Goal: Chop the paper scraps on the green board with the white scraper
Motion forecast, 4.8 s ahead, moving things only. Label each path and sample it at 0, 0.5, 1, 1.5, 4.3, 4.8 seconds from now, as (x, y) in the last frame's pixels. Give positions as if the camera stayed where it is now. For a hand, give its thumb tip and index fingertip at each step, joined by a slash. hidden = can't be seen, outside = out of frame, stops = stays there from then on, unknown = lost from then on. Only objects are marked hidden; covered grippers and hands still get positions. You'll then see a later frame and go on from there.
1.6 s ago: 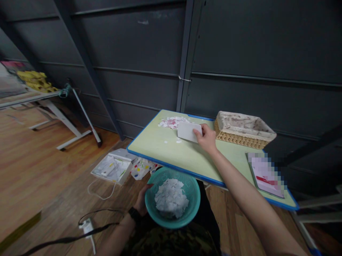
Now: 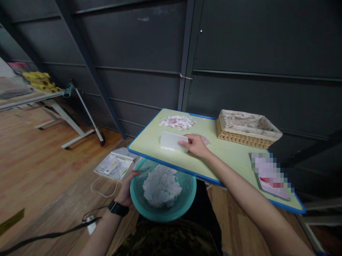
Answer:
white plastic scraper: (174, 142) (171, 147) (170, 152) (171, 149) (185, 131) (186, 131)
few small white paper scraps: (168, 149) (166, 157) (165, 164) hidden hidden hidden
right hand: (179, 142)/(184, 147) (177, 147)/(181, 147) (176, 153)/(177, 152) (178, 149)/(179, 150) (191, 130)/(192, 135) (192, 130)/(193, 134)

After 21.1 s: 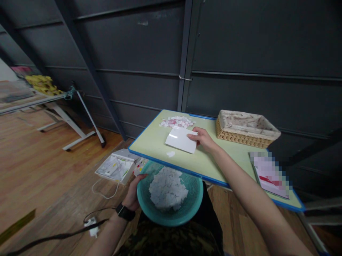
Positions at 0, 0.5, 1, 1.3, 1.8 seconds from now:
white plastic scraper: (181, 139) (177, 150) (178, 148) (179, 146) (186, 148)
small clump of white paper scraps: (170, 154) (168, 162) hidden hidden hidden
right hand: (187, 136)/(192, 136) (181, 146)/(188, 144) (183, 144)/(189, 142) (185, 143)/(191, 141) (190, 144)/(196, 141)

